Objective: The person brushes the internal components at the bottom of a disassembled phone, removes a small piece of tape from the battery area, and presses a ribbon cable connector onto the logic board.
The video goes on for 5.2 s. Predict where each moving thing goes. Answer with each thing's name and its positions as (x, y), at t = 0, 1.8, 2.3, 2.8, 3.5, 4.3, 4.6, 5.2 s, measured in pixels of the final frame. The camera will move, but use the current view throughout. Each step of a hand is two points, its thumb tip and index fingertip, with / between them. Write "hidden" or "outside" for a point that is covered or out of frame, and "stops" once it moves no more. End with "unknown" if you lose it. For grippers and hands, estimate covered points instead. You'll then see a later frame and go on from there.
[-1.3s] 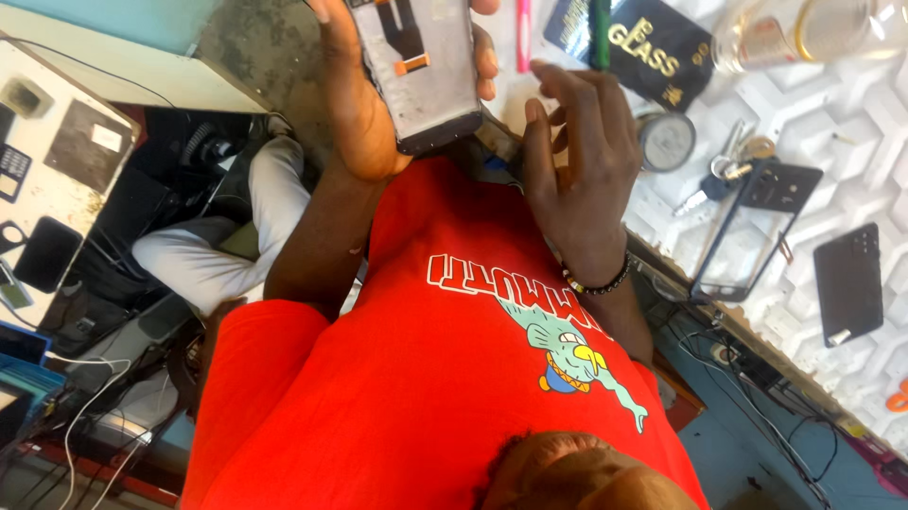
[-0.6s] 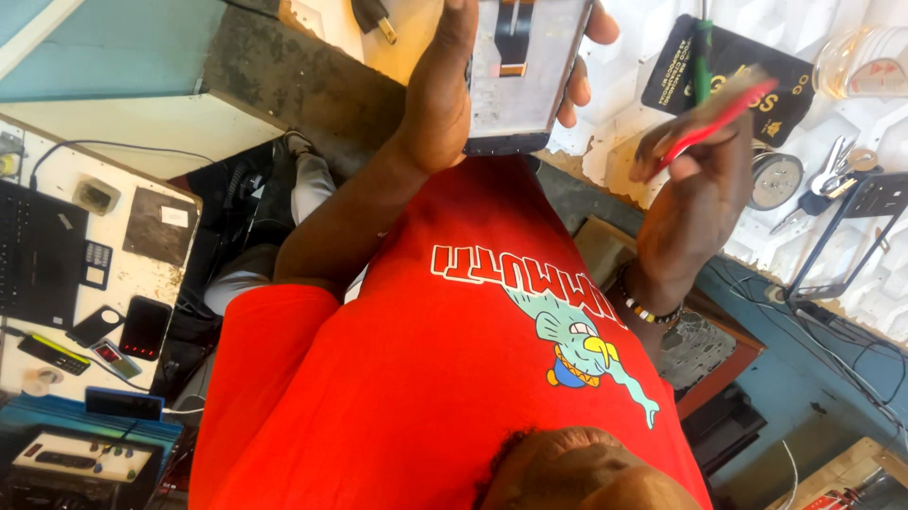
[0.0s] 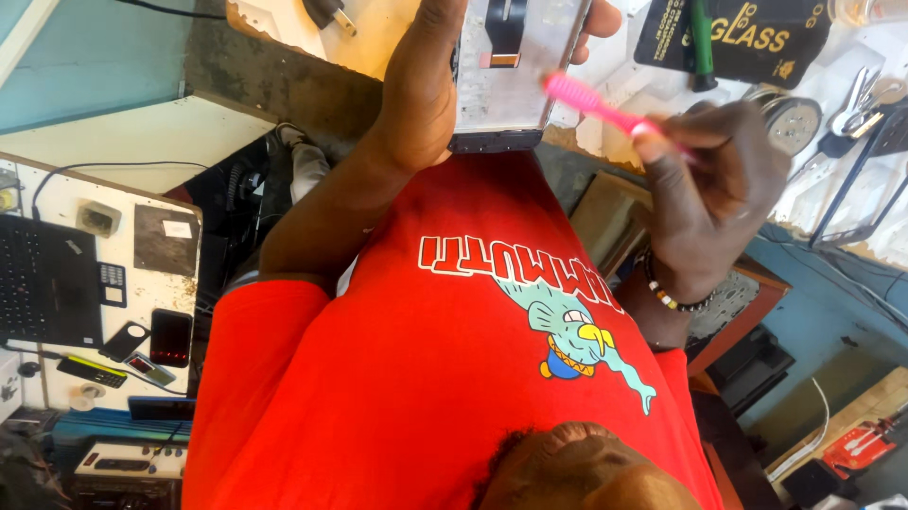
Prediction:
disassembled smartphone: (516, 31) hidden (529, 59) (544, 272) outside outside outside (461, 3)
pink toothbrush: (624, 120) (693, 129) (636, 152) (803, 257) (644, 147) (691, 88) (624, 115) (651, 150)
right hand: (636, 122)/(659, 140) (648, 167)/(653, 146) (647, 185)/(591, 133) (804, 284)/(752, 234) (694, 165)/(695, 133) (697, 111)/(708, 103) (678, 129)/(693, 117) (669, 170)/(655, 156)

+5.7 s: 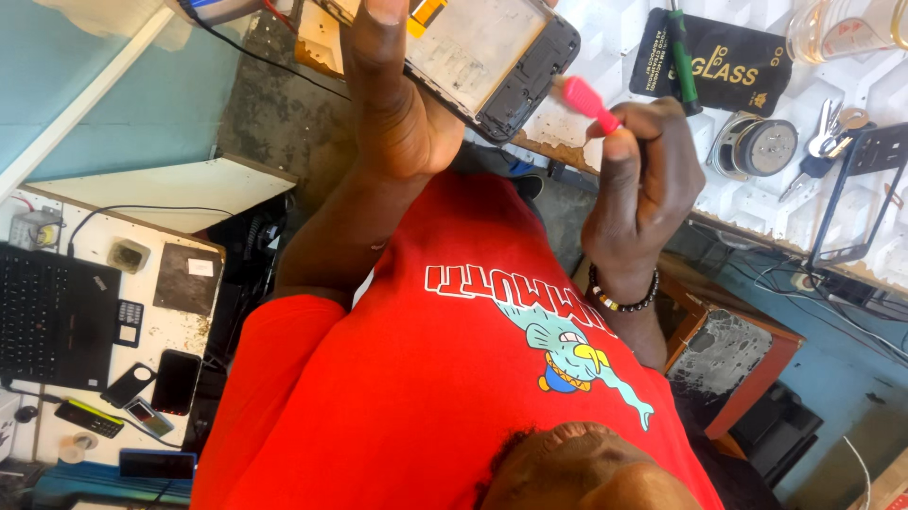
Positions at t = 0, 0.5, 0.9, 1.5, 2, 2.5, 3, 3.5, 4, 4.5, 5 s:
disassembled smartphone: (440, 31) (441, 30) (462, 35) (589, 58) (597, 60) (609, 67) (614, 81) (621, 95) (626, 106) (638, 104) (617, 124)
pink toothbrush: (604, 119) (595, 119) (520, 254) (702, 135) (670, 131) (775, 163) (656, 208) (674, 223) (672, 228) (668, 216) (676, 221)
left hand: (380, 11)/outside (385, 10)/outside (386, 3)/outside (556, 17)/(636, 22) (596, 85)/(640, 54) (615, 100)/(648, 67) (618, 107)/(640, 21) (629, 156)/(647, 56) (638, 161)/(655, 73) (646, 140)/(666, 73) (638, 109)/(644, 91)
right hand: (612, 135)/(602, 141) (603, 131)/(589, 139) (564, 226)/(561, 216) (680, 162)/(715, 141) (652, 163)/(681, 131) (681, 162)/(719, 136) (638, 149)/(660, 115) (644, 168)/(662, 136) (651, 170)/(668, 147) (649, 161)/(668, 149) (667, 161)/(680, 150)

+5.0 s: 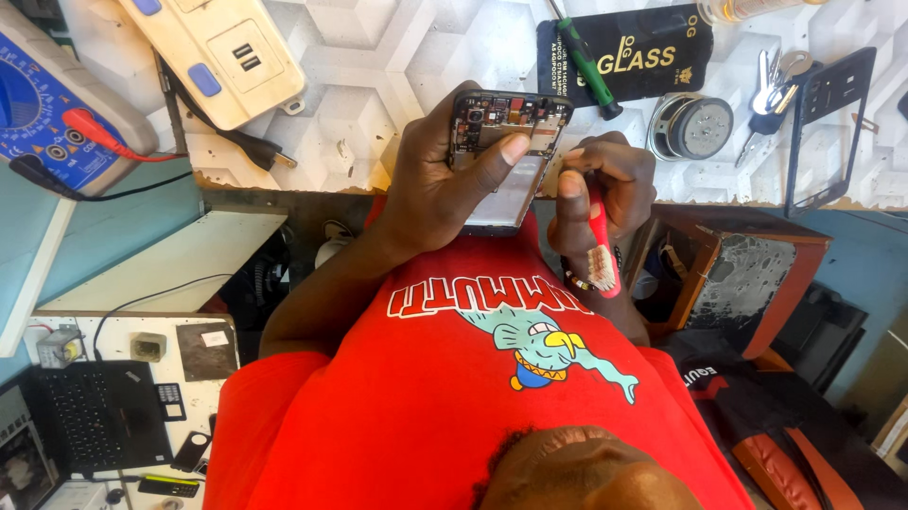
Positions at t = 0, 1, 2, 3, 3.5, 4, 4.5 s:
disassembled smartphone: (504, 162) (526, 163) (514, 171) (512, 174) (499, 168) (508, 175) (502, 184)
pink toothbrush: (599, 229) (604, 210) (632, 142) (621, 149) (580, 145) (596, 153) (582, 153)
left hand: (517, 145)/(521, 122) (544, 170)/(553, 127) (502, 122)/(557, 112) (502, 126)/(549, 120) (506, 116)/(531, 105) (509, 122)/(522, 103) (504, 149)/(505, 92)
right hand: (569, 177)/(587, 157) (562, 159)/(585, 134) (568, 146)/(573, 132) (559, 153)/(563, 136) (533, 145)/(534, 121) (548, 152)/(545, 131) (532, 162)/(531, 137)

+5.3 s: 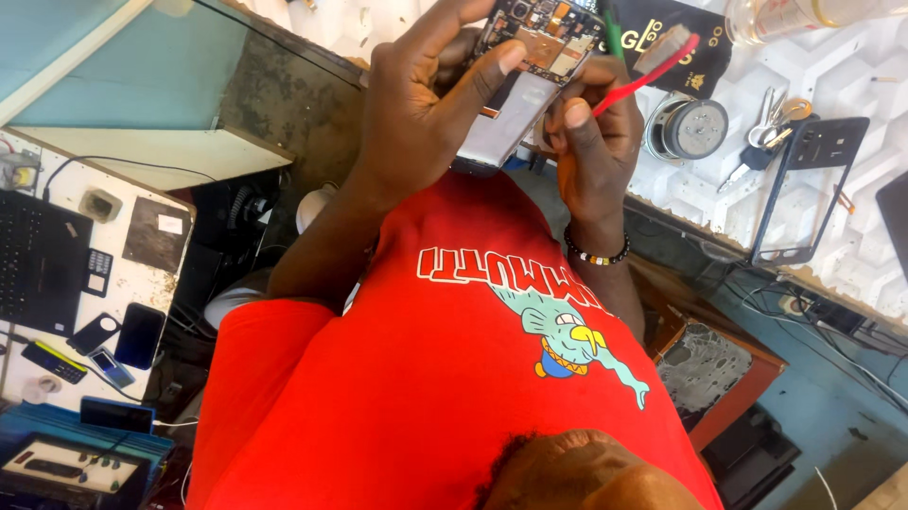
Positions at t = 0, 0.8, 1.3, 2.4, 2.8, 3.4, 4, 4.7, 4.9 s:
disassembled smartphone: (519, 79) (543, 83) (547, 79) (576, 80) (588, 90) (610, 91) (619, 92) (625, 97) (628, 94)
pink toothbrush: (624, 91) (659, 88) (663, 87) (631, 176) (602, 187) (600, 196) stops
left hand: (508, 51)/(504, 12) (493, 84)/(511, 6) (499, 78)/(511, 4) (530, 56)/(532, 14) (572, 65)/(569, 43) (601, 77)/(603, 51) (603, 86)/(602, 58) (605, 86)/(600, 64) (605, 86)/(597, 68)
right hand: (591, 108)/(574, 73) (597, 89)/(590, 84) (599, 86)/(596, 77) (594, 131)/(607, 110) (565, 122)/(601, 102) (570, 116)/(616, 95) (572, 112)/(605, 92) (575, 108)/(597, 86) (577, 109)/(621, 91)

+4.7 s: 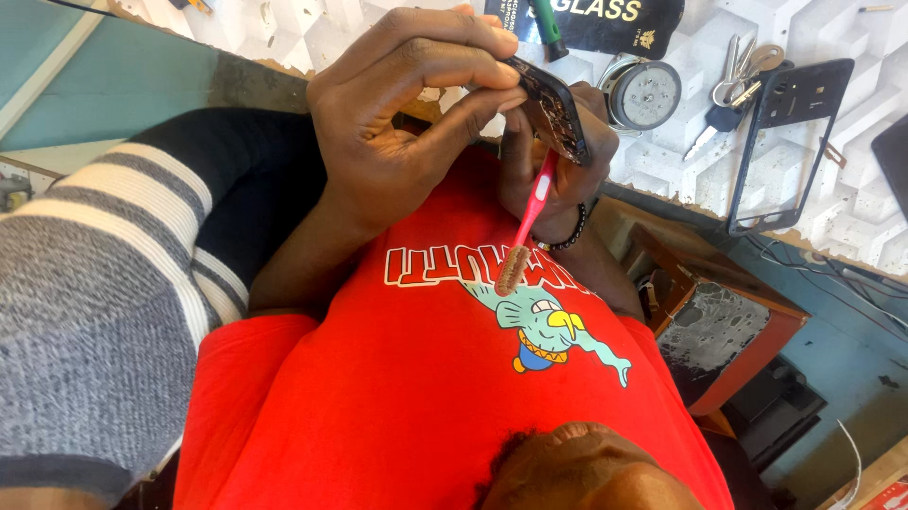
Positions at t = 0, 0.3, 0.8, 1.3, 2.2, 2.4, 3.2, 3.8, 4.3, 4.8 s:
disassembled smartphone: (539, 108) (541, 105) (535, 87) (555, 77) (557, 68) (561, 77) (534, 96) (519, 76) stops
pink toothbrush: (533, 210) (536, 207) (564, 197) (626, 190) (627, 194) (640, 200) (634, 161) (611, 70) (649, 62) (686, 54)
left hand: (515, 97)/(501, 76) (514, 98)/(497, 80) (521, 73)/(510, 46) (418, 79)/(379, 86) (441, 213)/(433, 196) (435, 241)/(435, 222) (471, 88)/(467, 64) (460, 78)/(438, 62) (461, 62)/(444, 30) (471, 77)/(464, 27)
right hand: (505, 111)/(527, 86) (505, 113)/(550, 92) (527, 109)/(570, 90) (570, 95)/(647, 54) (568, 103)/(649, 62) (580, 111)/(660, 70) (547, 114)/(622, 27) (579, 99)/(617, 46) (603, 88)/(639, 37) (482, 97)/(501, 71)

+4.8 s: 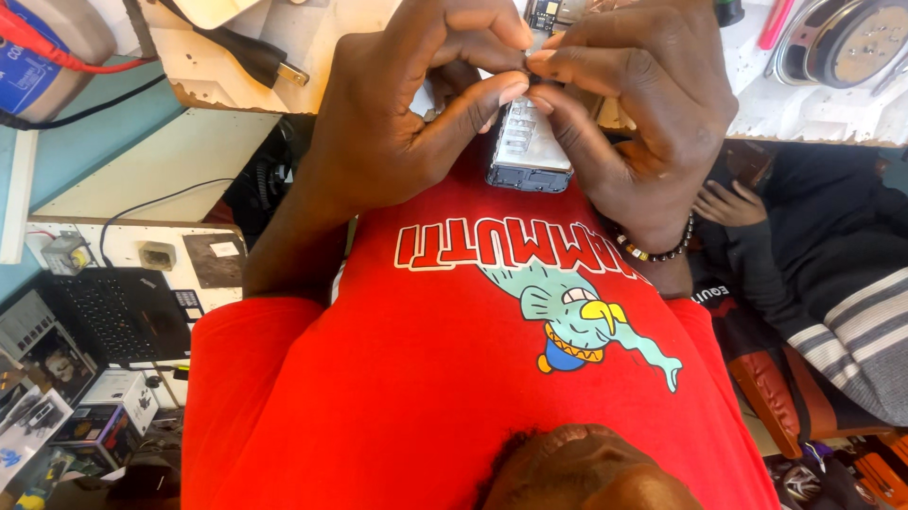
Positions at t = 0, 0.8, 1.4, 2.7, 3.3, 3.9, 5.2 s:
tiny black phone part: (533, 79) (549, 36) (560, 3) (551, 96) (560, 45) outside hidden
left hand: (514, 80)/(499, 25) (536, 91)/(525, 61) (487, 43)/outside (514, 101)/(549, 74) (525, 125)/(556, 103) (496, 23)/outside (496, 9)/outside
right hand: (528, 96)/(551, 67) (616, 291)/(649, 285) (560, 17)/(583, 11) (550, 128)/(579, 106) (552, 133)/(581, 102) (590, 19)/outside (591, 31)/(591, 7)

